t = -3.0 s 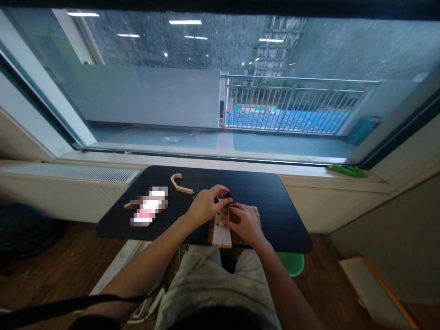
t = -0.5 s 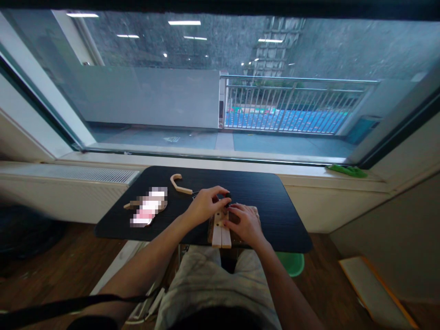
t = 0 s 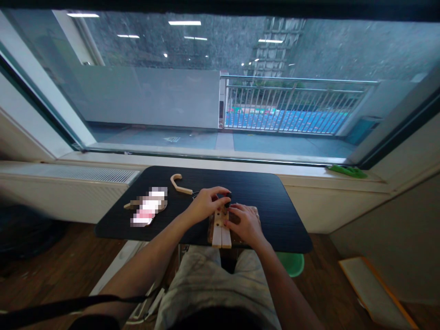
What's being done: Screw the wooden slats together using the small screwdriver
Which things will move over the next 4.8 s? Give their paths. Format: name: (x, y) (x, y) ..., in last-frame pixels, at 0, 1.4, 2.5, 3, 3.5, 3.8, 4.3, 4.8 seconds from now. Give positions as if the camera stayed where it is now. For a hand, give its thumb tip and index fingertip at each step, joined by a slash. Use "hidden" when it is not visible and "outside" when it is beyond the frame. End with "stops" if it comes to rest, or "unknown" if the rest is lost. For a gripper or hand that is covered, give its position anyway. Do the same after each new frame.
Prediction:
left hand: (229, 199)/(231, 194) (230, 200)/(230, 188) (229, 199)/(232, 194) (225, 198)/(230, 185) (228, 198)/(231, 190) stops

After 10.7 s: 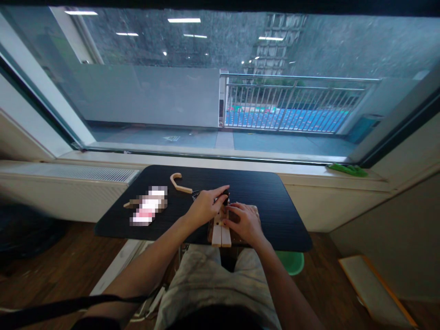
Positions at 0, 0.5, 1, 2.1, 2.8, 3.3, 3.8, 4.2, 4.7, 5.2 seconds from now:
left hand: (225, 196)/(231, 187) (227, 197)/(232, 189) (231, 199)/(228, 194) (228, 197)/(229, 193) (226, 196)/(231, 193) (225, 196)/(232, 192) (228, 199)/(232, 192) (230, 201)/(230, 194) stops

